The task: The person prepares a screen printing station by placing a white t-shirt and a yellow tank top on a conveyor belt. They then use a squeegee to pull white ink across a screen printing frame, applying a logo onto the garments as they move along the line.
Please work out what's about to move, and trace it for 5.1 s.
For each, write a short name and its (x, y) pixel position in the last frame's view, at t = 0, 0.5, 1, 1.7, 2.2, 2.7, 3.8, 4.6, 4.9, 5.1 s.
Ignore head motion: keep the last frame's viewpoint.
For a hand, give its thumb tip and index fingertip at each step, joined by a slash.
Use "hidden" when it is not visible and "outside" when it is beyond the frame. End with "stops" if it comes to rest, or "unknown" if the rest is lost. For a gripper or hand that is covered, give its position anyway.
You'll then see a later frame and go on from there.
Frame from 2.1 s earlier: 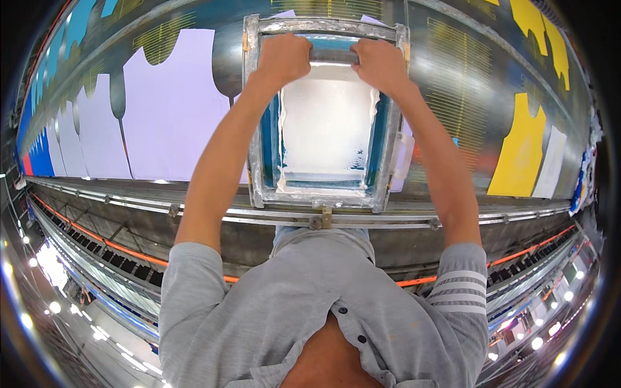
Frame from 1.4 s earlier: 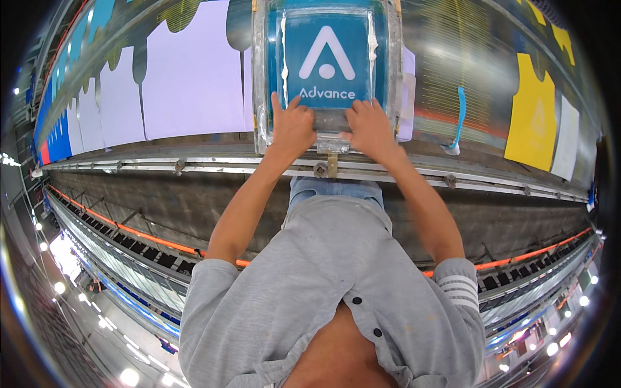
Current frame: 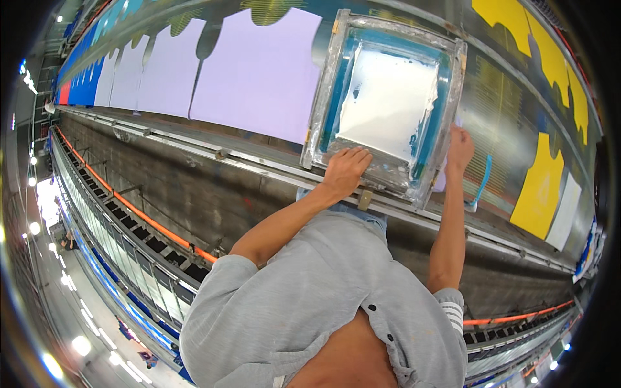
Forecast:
metal screen printing frame: (385, 107) (262, 75) (262, 81) (256, 77) (256, 77) (256, 77) (270, 85) (269, 84) (275, 82) (264, 79)
gray ink squeegee: (370, 163) (245, 126) (248, 124) (272, 49) (261, 78) (252, 120) (242, 109) (275, 29) (257, 87) (245, 132)
left hand: (355, 166)/(367, 156) (234, 129)/(244, 121) (237, 124)/(245, 120) (253, 51)/(260, 47) (242, 78)/(249, 75) (240, 118)/(247, 111) (231, 110)/(243, 102) (261, 33)/(270, 28) (251, 91)/(257, 84) (239, 137)/(246, 125)
right hand: (452, 125)/(451, 127) (319, 90)/(321, 92) (328, 90)/(328, 88) (293, 51)/(295, 49) (283, 79)/(282, 78) (263, 115)/(273, 99) (323, 85)/(331, 88) (326, 91)/(329, 93) (328, 89)/(334, 92) (327, 82)/(335, 85)

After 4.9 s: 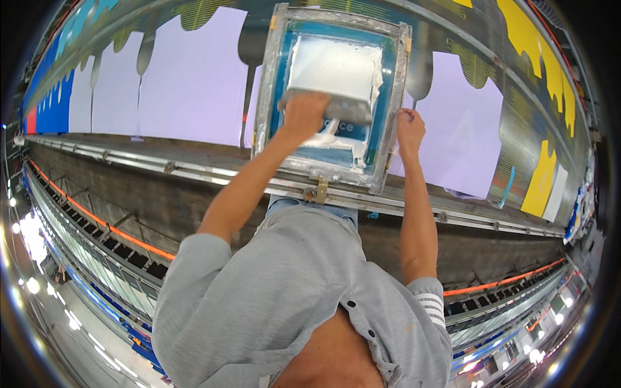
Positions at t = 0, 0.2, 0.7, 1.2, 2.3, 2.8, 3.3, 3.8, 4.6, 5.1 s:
metal screen printing frame: (333, 95) (330, 95) (237, 79) (202, 86) (193, 86) (193, 86) (193, 86) (196, 87) (160, 86) (121, 95)
gray ink squeegee: (326, 106) (317, 160) (227, 142) (190, 140) (204, 38) (188, 127) (200, 125) (203, 37) (155, 137) (117, 134)
left hand: (319, 110)/(326, 101) (308, 166)/(318, 151) (219, 149)/(227, 134) (184, 145)/(189, 136) (185, 43)/(194, 38) (173, 129)/(178, 121) (190, 130)/(196, 123) (191, 42)/(199, 34) (153, 141)/(155, 133) (113, 137)/(117, 130)
right hand: (401, 111)/(402, 112) (402, 105)/(405, 106) (307, 82)/(313, 82) (266, 86)/(268, 85) (220, 37)/(223, 35) (203, 128)/(202, 125) (245, 80)/(265, 73) (255, 91)/(259, 94) (217, 77)/(224, 77) (150, 90)/(155, 90)

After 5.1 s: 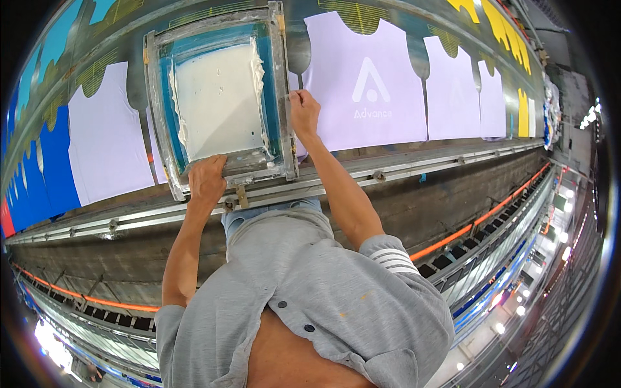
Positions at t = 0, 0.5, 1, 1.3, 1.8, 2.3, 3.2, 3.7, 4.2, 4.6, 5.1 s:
metal screen printing frame: (219, 105) (226, 105) (223, 101) (223, 101) (223, 101) (228, 102) (226, 101) (125, 132) (120, 138) stops
gray ink squeegee: (229, 165) (234, 162) (223, 55) (222, 69) (236, 169) (232, 140) (229, 169) (127, 187) (121, 187) (117, 182) (109, 93)
left hand: (218, 171)/(225, 159) (225, 167)/(229, 158) (200, 65)/(203, 60) (199, 79)/(203, 76) (217, 174)/(219, 166) (217, 144)/(223, 132) (224, 177)/(226, 162) (121, 195)/(123, 184) (113, 193)/(116, 186) (112, 186)/(115, 180) (95, 104)/(101, 97)
right hand: (295, 92)/(294, 93) (295, 85)/(296, 89) (246, 52)/(246, 52) (245, 64)/(244, 62) (255, 165)/(256, 157) (298, 92)/(302, 89) (295, 82)/(301, 81) (162, 118)/(170, 116) (159, 120)/(162, 118) (129, 131)/(136, 127) (120, 88)/(122, 85)

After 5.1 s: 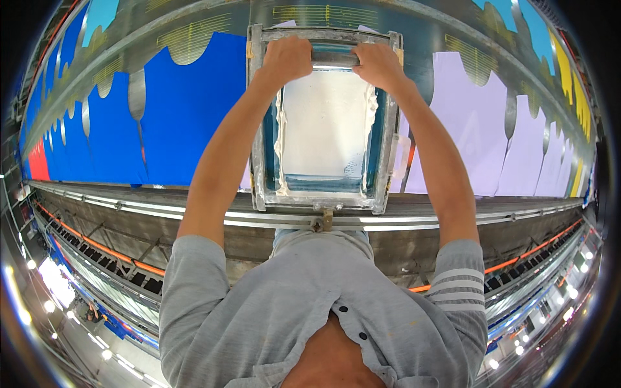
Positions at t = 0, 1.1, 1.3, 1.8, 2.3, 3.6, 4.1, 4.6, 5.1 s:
metal screen printing frame: (324, 118) (324, 118) (324, 120) (324, 120) (281, 118) (199, 124) (199, 124) (199, 124) (215, 117)
gray ink squeegee: (331, 59) (324, 162) (320, 122) (322, 141) (279, 187) (199, 106) (197, 116) (204, 181) (202, 144)
left hand: (299, 62)/(305, 56) (306, 171)/(305, 157) (298, 121)/(303, 110) (309, 148)/(318, 136) (268, 191)/(275, 180) (182, 112)/(185, 108) (177, 122)/(186, 113) (194, 184)/(193, 178) (185, 146)/(196, 133)
right hand: (359, 65)/(357, 61) (398, 126)/(404, 119) (397, 130)/(396, 128) (397, 124)/(400, 123) (365, 115)/(369, 111) (216, 104)/(219, 102) (216, 116)/(214, 112) (213, 190)/(218, 175) (267, 121)/(279, 115)

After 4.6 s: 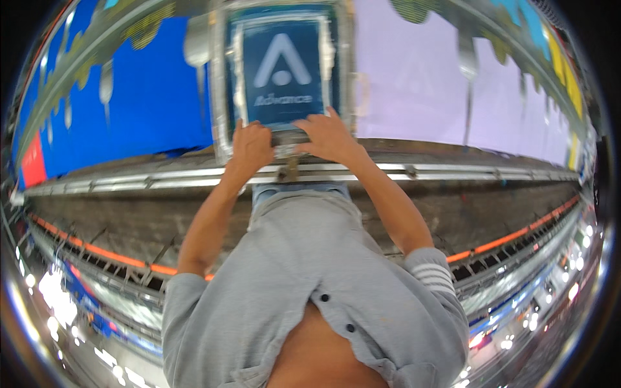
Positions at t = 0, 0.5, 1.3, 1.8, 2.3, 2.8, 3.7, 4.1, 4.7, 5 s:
metal screen printing frame: (283, 74) (286, 77) (285, 79) (181, 87) (181, 92) (171, 93) (171, 93) (171, 93) (190, 91) (193, 90)
gray ink squeegee: (285, 139) (280, 99) (284, 149) (182, 145) (183, 143) (176, 122) (178, 128) (179, 148) (175, 72) (175, 62)
left hand: (268, 144)/(266, 138) (262, 99)/(269, 89) (277, 159)/(282, 140) (174, 152)/(178, 142) (173, 148)/(178, 139) (169, 129)/(171, 126) (164, 133)/(169, 124) (175, 149)/(178, 138) (162, 79)/(169, 70) (171, 68)/(176, 59)
right hand: (302, 145)/(305, 129) (356, 78)/(361, 76) (369, 70)/(368, 72) (244, 74)/(247, 74) (240, 75)/(242, 77) (188, 95)/(196, 84) (195, 123)/(193, 121) (188, 143)/(192, 122) (238, 83)/(246, 81) (241, 81)/(252, 77)

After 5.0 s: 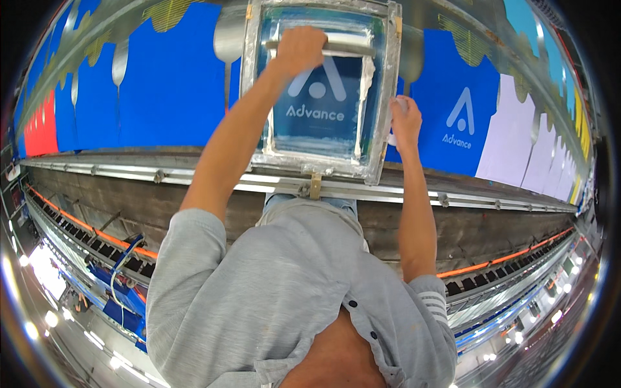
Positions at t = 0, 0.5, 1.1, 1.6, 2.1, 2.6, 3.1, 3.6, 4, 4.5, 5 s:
metal screen printing frame: (319, 85) (310, 82) (180, 85) (189, 86) (184, 85) (184, 85) (184, 85) (198, 84) (199, 87) (192, 84) (176, 79)
gray ink squeegee: (319, 48) (296, 154) (175, 143) (180, 139) (183, 84) (184, 60) (178, 135) (178, 105) (184, 42) (176, 148) (150, 129)
left hand: (313, 52)/(319, 43) (284, 160)/(293, 145) (166, 148)/(172, 137) (171, 142)/(177, 134) (170, 90)/(175, 87) (164, 67)/(170, 63) (163, 136)/(166, 131) (166, 107)/(171, 102) (173, 49)/(181, 41) (169, 155)/(172, 140) (148, 141)/(149, 131)
right hand: (394, 100)/(398, 98) (392, 87)/(390, 87) (239, 80)/(242, 83) (245, 74)/(250, 78) (193, 87)/(198, 81) (201, 61)/(201, 53) (192, 139)/(192, 126) (239, 83)/(248, 82) (241, 86)/(249, 86) (246, 72)/(253, 73) (233, 76)/(232, 77)

